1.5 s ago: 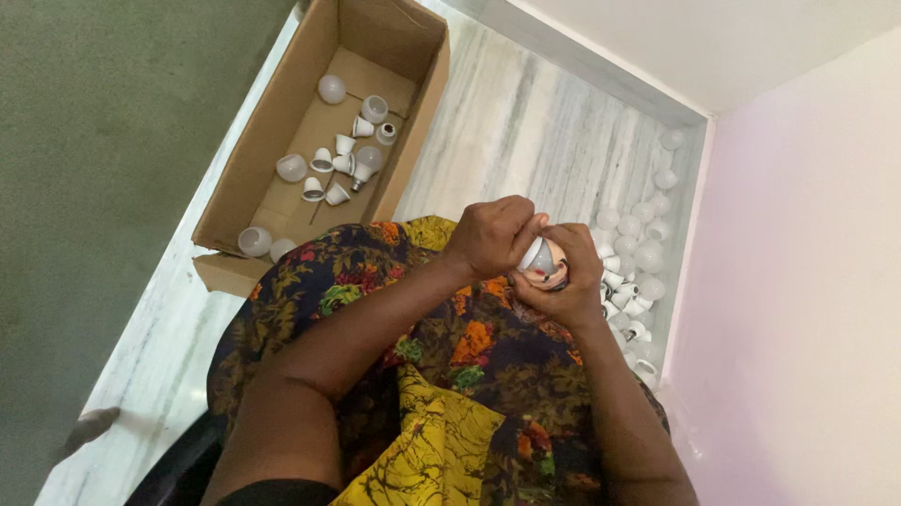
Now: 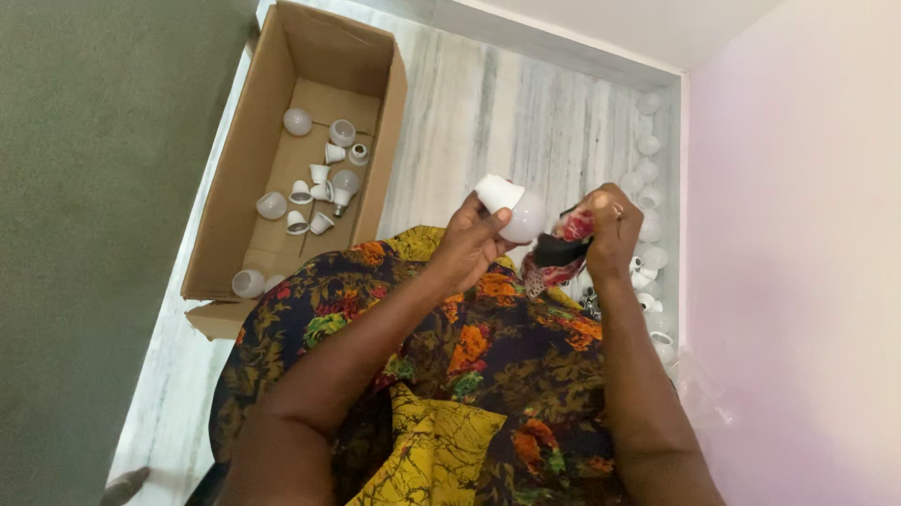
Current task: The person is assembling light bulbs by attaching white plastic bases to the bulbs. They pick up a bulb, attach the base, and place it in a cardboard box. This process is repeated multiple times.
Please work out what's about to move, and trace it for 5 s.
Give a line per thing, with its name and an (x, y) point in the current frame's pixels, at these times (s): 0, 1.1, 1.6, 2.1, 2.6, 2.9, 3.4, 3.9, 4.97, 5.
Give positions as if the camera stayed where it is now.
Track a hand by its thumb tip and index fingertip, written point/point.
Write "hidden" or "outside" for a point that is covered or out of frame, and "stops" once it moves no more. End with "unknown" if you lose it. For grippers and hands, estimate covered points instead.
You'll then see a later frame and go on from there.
white plastic bulb base: (497, 194) (505, 221) (499, 230) (504, 239) (514, 253) (469, 201) (490, 240) (495, 257) (496, 243) (497, 243)
frosted bulb dome: (522, 216) (541, 230) (527, 239) (527, 248) (521, 256) (510, 243) (519, 250) (511, 273) (522, 251) (523, 249)
red and black patterned cloth: (559, 249) (548, 262) (537, 269) (527, 276) (538, 331) (512, 325) (536, 281) (518, 306) stops
left hand: (505, 210)/(505, 187) (519, 238)/(523, 203) (507, 216)/(504, 210) (513, 227)/(498, 218) (511, 231)/(503, 234) (460, 175)/(469, 184) (491, 207)/(480, 214) (491, 219)/(479, 233) (488, 204)/(479, 212) (488, 204)/(479, 211)
right hand: (598, 191)/(584, 213) (512, 255)/(535, 198) (498, 265)/(521, 207) (500, 268)/(521, 213) (494, 281)/(507, 237) (485, 270)/(503, 224) (499, 282)/(525, 218) (491, 298)/(518, 235) (500, 280)/(522, 221) (500, 278)/(523, 220)

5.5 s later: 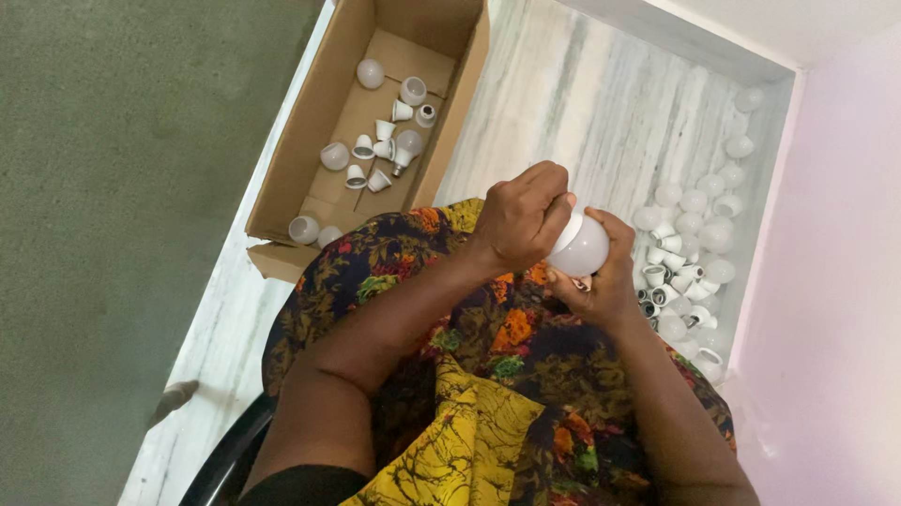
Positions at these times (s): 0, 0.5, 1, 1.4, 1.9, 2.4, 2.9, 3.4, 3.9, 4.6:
white plastic bulb base: (566, 229) (562, 237) (559, 234) (560, 230) (565, 186) (617, 197) (622, 212) (636, 213) (650, 209) (614, 189)
frosted bulb dome: (583, 247) (577, 253) (575, 249) (566, 249) (578, 219) (607, 236) (613, 251) (628, 252) (640, 256) (596, 220)
red and black patterned cloth: (577, 287) (573, 292) (558, 312) (569, 337) (575, 302) (577, 289) (596, 292) (606, 293) (621, 295) (577, 253)
left hand: (567, 193)/(554, 199) (565, 206)/(550, 212) (562, 203)/(547, 210) (562, 206)/(550, 208) (584, 185)/(567, 162) (596, 273)/(614, 164) (605, 277)/(638, 179) (621, 286)/(636, 189) (629, 289)/(630, 218) (584, 207)/(589, 181)
right hand: (552, 268)/(595, 213) (548, 276)/(587, 221) (545, 268)/(579, 222) (578, 246)/(554, 251) (608, 226)/(563, 211) (605, 266)/(634, 199) (643, 261)/(632, 203) (645, 259)/(648, 199) (649, 263)/(648, 228) (600, 221)/(623, 187)

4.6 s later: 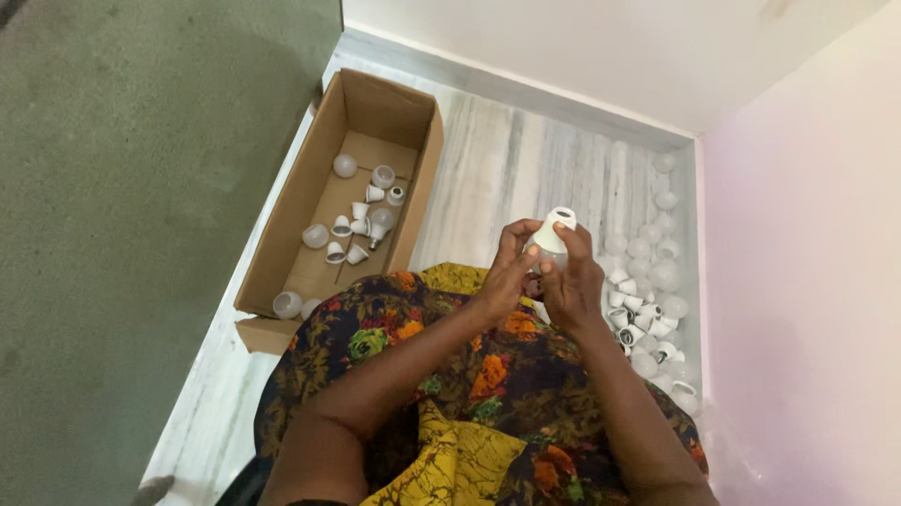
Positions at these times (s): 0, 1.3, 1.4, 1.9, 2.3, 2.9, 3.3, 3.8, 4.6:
white plastic bulb base: (558, 229) (542, 279) (541, 283) (534, 278) (528, 277) (533, 283) (530, 264) (527, 291) (523, 298)
frosted bulb dome: (548, 257) (521, 264) (521, 268) (514, 267) (514, 266) (517, 277) (507, 258) (504, 275) (503, 285)
red and black patterned cloth: (535, 287) (566, 261) (569, 259) (570, 252) (571, 257) (569, 263) (567, 267) (565, 272) (563, 283)
left hand: (535, 247)/(538, 226) (515, 244)/(530, 236) (517, 242)/(528, 241) (510, 228)/(521, 242) (510, 233)/(513, 242) (517, 250)/(519, 256) (511, 236)/(515, 233) (523, 264)/(510, 253) (518, 281)/(509, 264)
right hand: (549, 257)/(563, 226) (523, 305)/(542, 250) (521, 308)/(541, 254) (522, 299)/(535, 251) (515, 299)/(530, 251) (518, 303)/(532, 260) (515, 287)/(526, 236) (504, 312)/(525, 258) (505, 323)/(522, 270)

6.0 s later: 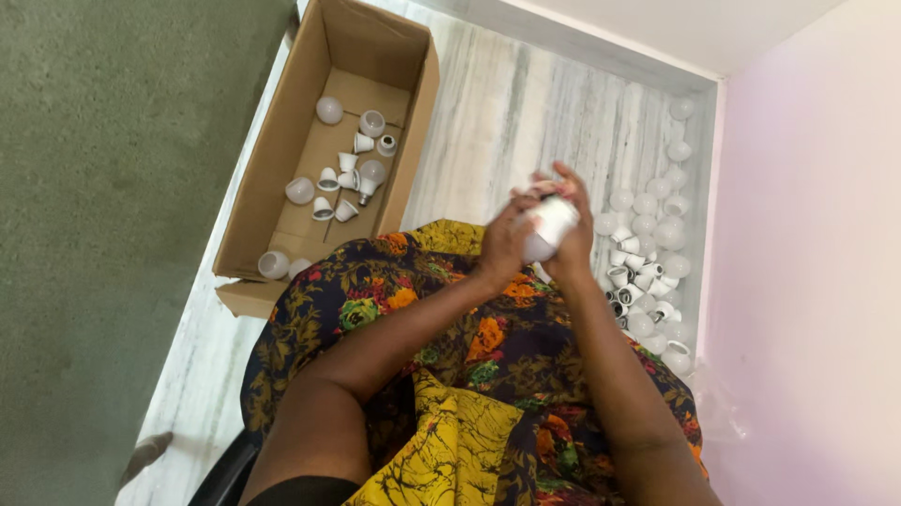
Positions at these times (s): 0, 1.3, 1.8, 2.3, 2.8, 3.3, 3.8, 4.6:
white plastic bulb base: (556, 216) (337, 181) hidden hidden hidden hidden hidden (365, 281)
frosted bulb dome: (536, 242) (334, 200) (349, 211) (364, 223) (380, 235) stops
red and black patterned cloth: (546, 190) (671, 373) (675, 358) (680, 340) (615, 225) (514, 227) (526, 215) (525, 208)
frosted bulb dome: hidden hidden (667, 346) (686, 292) (543, 213) (507, 254) hidden hidden
left hand: (529, 214)/(537, 207) (365, 177)/(339, 171) (353, 186)/(337, 184) (429, 173)/(410, 159) (547, 224)/(541, 214) (513, 257)/(511, 266) (519, 232)/(521, 240) (550, 228)/(554, 214)
right hand: (572, 194)/(544, 179) (673, 344)/(675, 338) (640, 343)/(661, 329) (683, 308)/(698, 280) (655, 177)/(648, 176) (517, 215)/(512, 212) (552, 212)/(536, 206) (520, 208)/(527, 207)

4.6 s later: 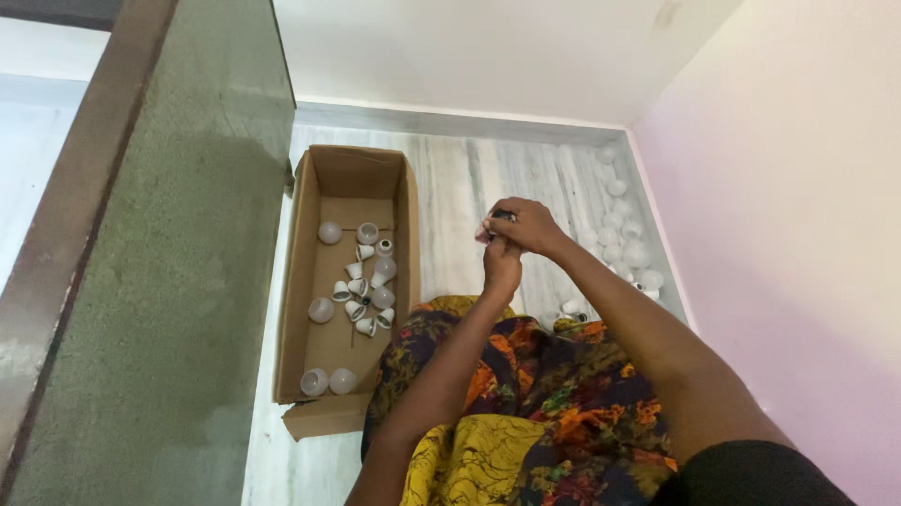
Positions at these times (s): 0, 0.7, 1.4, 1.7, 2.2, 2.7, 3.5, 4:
red and black patterned cloth: (494, 224) (521, 232) (513, 233) (557, 214) (540, 215) (523, 225) (502, 233) (525, 241)
frosted bulb dome: hidden hidden hidden (551, 238) (533, 249) (515, 252) (504, 237) (496, 227)
left hand: (518, 236)/(517, 226) (519, 248)/(521, 255) (515, 246)/(520, 252) (549, 257)/(555, 249) (520, 247)/(521, 243) (500, 222)/(512, 234) (484, 200)/(492, 215) (497, 195)/(503, 209)
right hand: (490, 224)/(495, 224) (519, 228)/(520, 232) (522, 224)/(517, 226) (552, 224)/(534, 231) (557, 219)/(534, 221) (540, 213)/(523, 223) (516, 239)/(515, 227) (542, 214)/(540, 217)

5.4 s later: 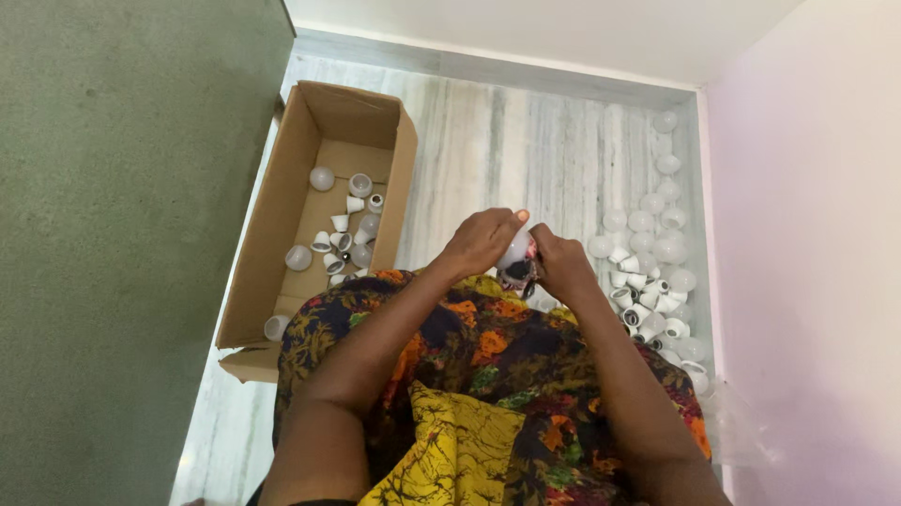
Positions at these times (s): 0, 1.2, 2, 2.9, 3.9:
red and black patterned cloth: (524, 268) (530, 257) (578, 206) (576, 198) (536, 234)
frosted bulb dome: (515, 249) (529, 241) (476, 195) (509, 205) (562, 254)
left hand: (522, 214)/(506, 238) (534, 220)/(530, 221) (476, 160)/(479, 186) (511, 208)/(500, 207) (553, 271)/(556, 267)
right hand: (527, 249)/(533, 234) (526, 237)/(518, 231) (593, 198)/(604, 195) (643, 207)/(599, 183) (546, 208)/(531, 213)

